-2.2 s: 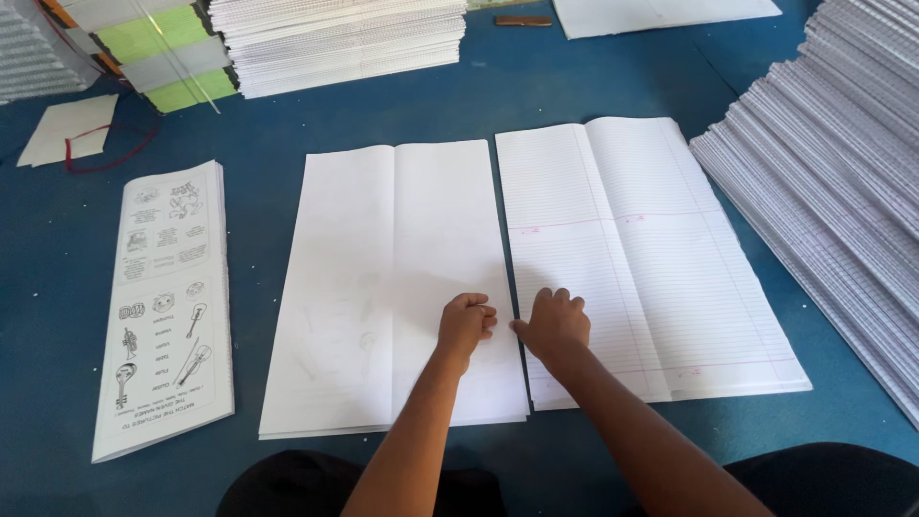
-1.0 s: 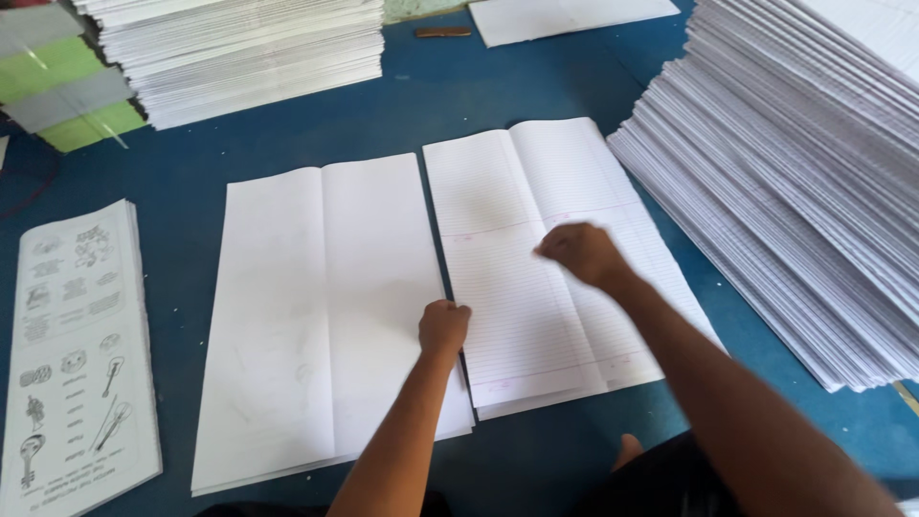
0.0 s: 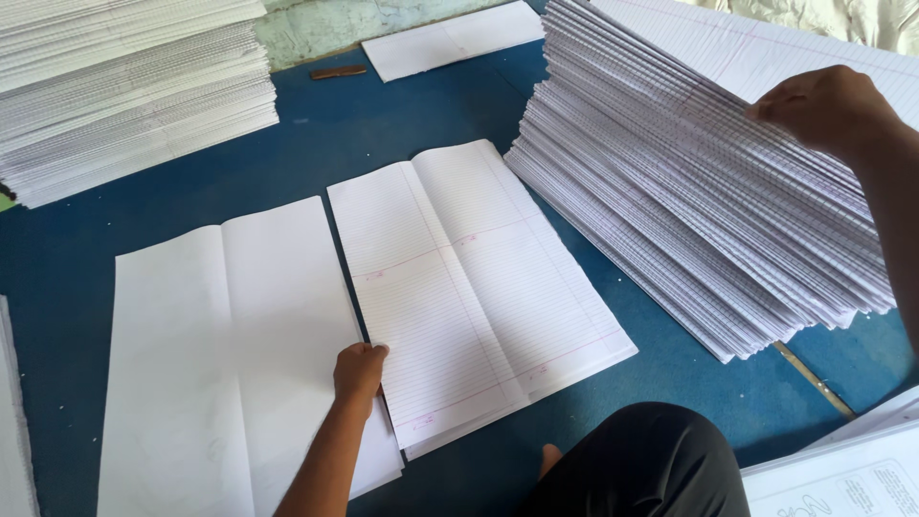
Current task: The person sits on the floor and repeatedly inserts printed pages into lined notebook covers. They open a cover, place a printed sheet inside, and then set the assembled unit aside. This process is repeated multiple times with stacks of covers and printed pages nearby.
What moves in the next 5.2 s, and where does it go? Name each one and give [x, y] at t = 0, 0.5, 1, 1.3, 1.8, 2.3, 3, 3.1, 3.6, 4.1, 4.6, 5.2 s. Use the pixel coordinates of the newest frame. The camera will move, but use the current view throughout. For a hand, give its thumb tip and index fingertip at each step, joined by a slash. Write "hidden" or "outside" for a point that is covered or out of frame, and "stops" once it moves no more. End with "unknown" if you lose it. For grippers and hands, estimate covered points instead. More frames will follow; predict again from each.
lined paper sheet: [468, 284] [467, 286] [468, 285] [469, 285] [470, 285] [472, 285] [477, 282] [478, 282] [448, 294] [432, 302] [424, 300] [421, 300]
folded bundle of lined pages: [775, 55] [775, 55] [747, 48] [756, 53] [750, 54] [742, 49] [595, 103] [561, 126] [521, 211] [527, 252] [526, 256] [524, 261]
right hand: [756, 110]/[765, 105] [758, 107]/[767, 104] [729, 101]/[747, 85] [739, 100]/[754, 97] [732, 110]/[763, 91] [748, 113]/[766, 99] [586, 52]/[570, 21] [553, 71]/[533, 35] [526, 191]/[537, 165] [540, 235]/[550, 224] [538, 238]/[548, 227] [534, 246]/[544, 233]

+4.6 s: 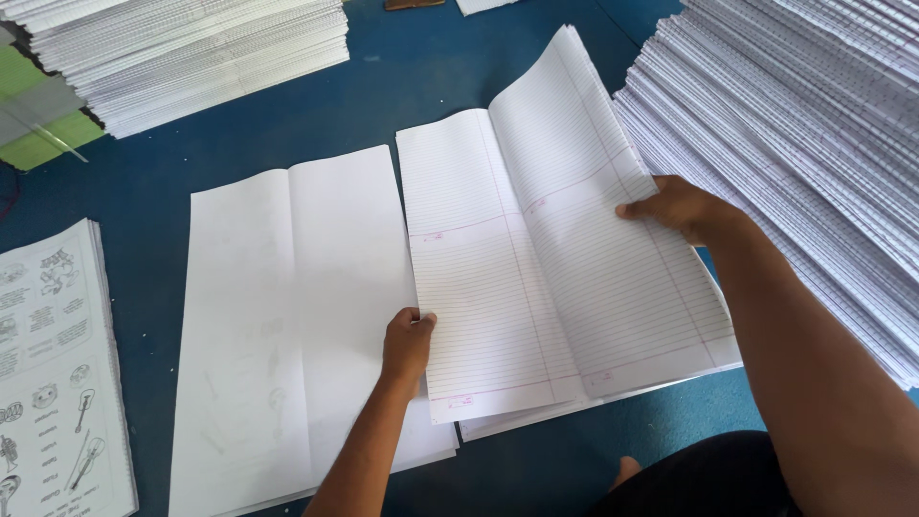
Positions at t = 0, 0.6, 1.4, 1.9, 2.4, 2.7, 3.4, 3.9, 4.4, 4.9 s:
lined paper sheet: [485, 266] [482, 266] [494, 254] [556, 226] [585, 234] [581, 242] [555, 241] [555, 241] [497, 238] [407, 280]
folded bundle of lined pages: [603, 230] [599, 235] [599, 237] [631, 239] hidden hidden hidden hidden hidden hidden
left hand: [432, 315]/[436, 322] [433, 315]/[438, 321] [493, 264]/[502, 271] [608, 258]/[612, 268] [627, 264]/[626, 263] [531, 297]/[516, 289] [520, 315]/[517, 310] [517, 313]/[512, 306] [371, 315]/[382, 329] [268, 384]/[247, 382]
right hand: [621, 210]/[632, 198] [614, 218]/[626, 205] [611, 220]/[624, 208] [630, 182]/[659, 199] [603, 220]/[630, 219] [608, 236]/[624, 217] [581, 241]/[596, 227] [581, 243]/[591, 238] [533, 244]/[534, 230] [445, 287]/[446, 273]

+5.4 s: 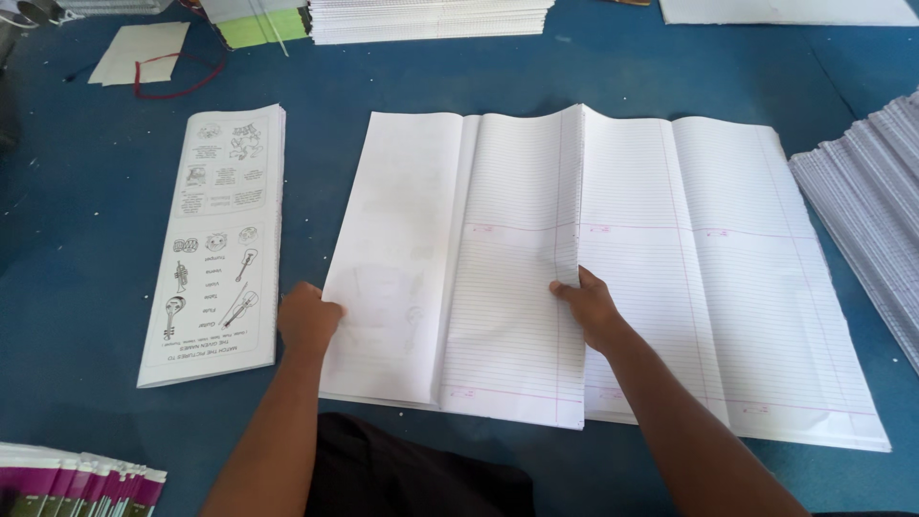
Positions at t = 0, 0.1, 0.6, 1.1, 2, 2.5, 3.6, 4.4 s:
lined paper sheet: [520, 261] [520, 263] [520, 262] [523, 264] [526, 264] [527, 262] [543, 259] [559, 338]
printed picture sheet: [416, 258] [417, 257] [414, 260] [410, 259] [411, 261] [416, 258] [473, 241] [495, 240]
left hand: [346, 304]/[319, 290] [342, 306]/[324, 294] [337, 298]/[325, 294] [347, 305]/[328, 305] [347, 286]/[340, 306] [375, 297]/[365, 302] [464, 275]/[466, 292] [493, 265]/[511, 284]
right hand: [551, 281]/[554, 271] [550, 281]/[553, 271] [553, 280]/[554, 273] [555, 280]/[555, 273] [558, 282]/[560, 273] [560, 281]/[561, 273] [551, 271]/[552, 261] [568, 237]/[558, 253]

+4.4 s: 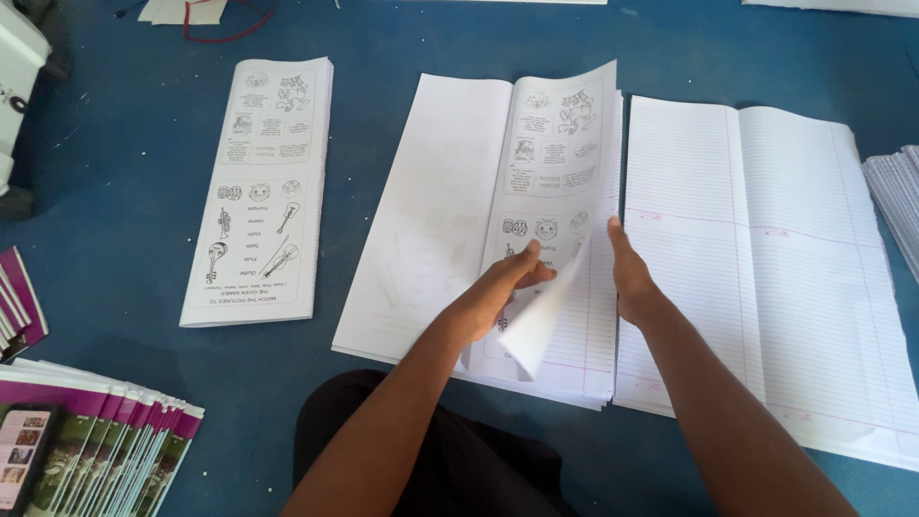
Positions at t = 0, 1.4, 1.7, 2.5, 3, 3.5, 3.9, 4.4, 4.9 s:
printed picture sheet: [543, 215] [552, 224] [554, 221] [569, 213] [591, 130] [604, 109] [610, 127] [627, 126] [613, 135]
left hand: [533, 242]/[545, 264] [495, 259]/[509, 263] [493, 257]/[507, 262] [508, 235]/[515, 240] [526, 106]/[534, 98] [522, 126]/[534, 116] [519, 175]/[525, 164] [525, 205]/[534, 199] [524, 215]/[529, 207]
right hand: [609, 222]/[594, 238] [609, 228]/[608, 243] [614, 221]/[597, 246] [606, 241]/[600, 225] [630, 199]/[629, 174] [644, 155]/[653, 118] [646, 169]/[652, 127] [650, 175]/[659, 139] [640, 190]/[647, 156]

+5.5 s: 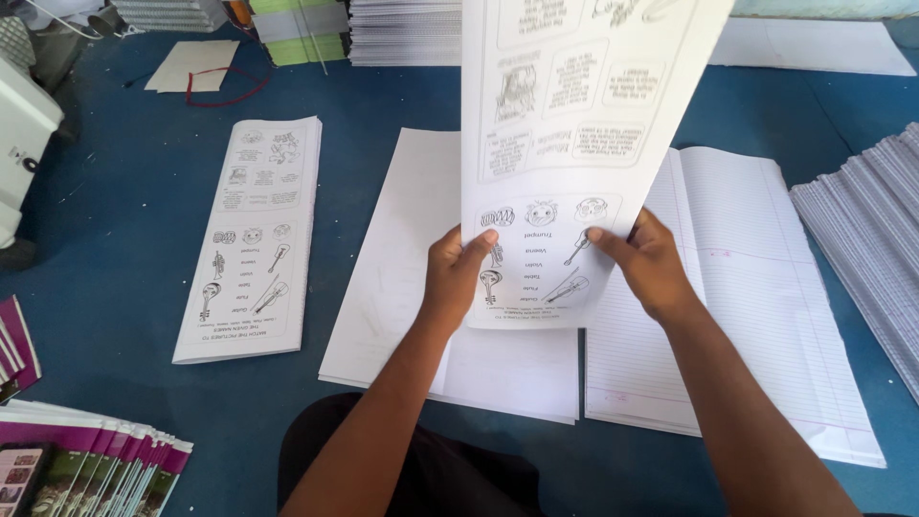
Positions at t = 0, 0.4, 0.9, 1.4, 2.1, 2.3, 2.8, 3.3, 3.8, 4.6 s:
printed picture sheet: [560, 165] [534, 173] [523, 226] [513, 248] [435, 208] [375, 189] [273, 204] [269, 228] stops
left hand: [494, 233]/[503, 230] [482, 216]/[490, 215] [479, 248]/[481, 241] [469, 306]/[467, 308] [394, 261]/[392, 257] [338, 248]/[336, 246] [238, 263]/[237, 258] [236, 288]/[235, 283] [234, 293]/[233, 294] [235, 299]/[219, 298]
right hand: [590, 230]/[593, 212] [574, 261]/[571, 259] [563, 283]/[557, 281] [551, 292]/[551, 290] [483, 253]/[485, 239] [431, 248]/[436, 230] [330, 269]/[336, 245] [323, 295]/[332, 270] [324, 303]/[332, 279] [320, 310]/[338, 267]

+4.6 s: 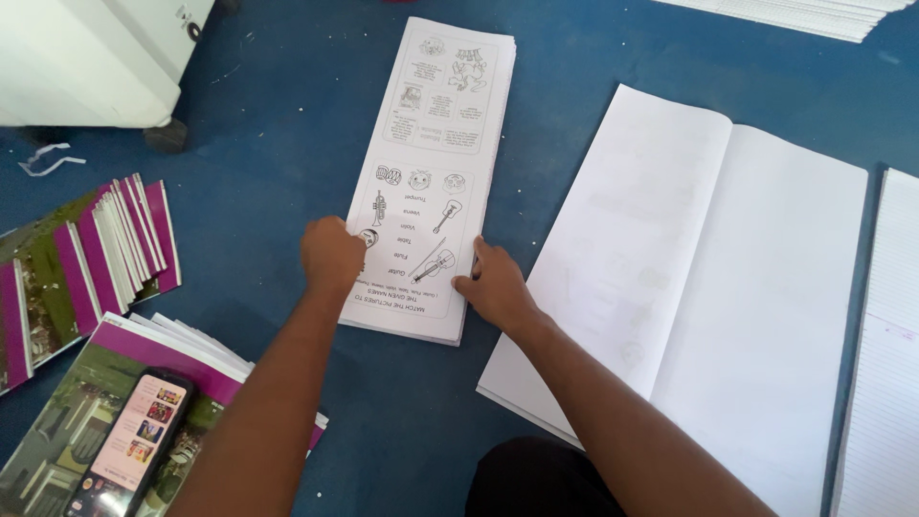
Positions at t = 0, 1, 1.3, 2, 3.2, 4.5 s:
lined paper sheet: [890, 345] [890, 345] [890, 345] [890, 345] [853, 370] [781, 334]
left hand: [361, 235]/[344, 229] [565, 242]/[547, 256] [656, 303]/[645, 297] [743, 384]/[733, 374] [766, 395]/[740, 411] [711, 361]/[698, 364]
right hand: [452, 280]/[479, 234] [601, 280]/[593, 302] [670, 311]/[663, 317] [741, 414]/[783, 411] [792, 396]/[773, 408] outside

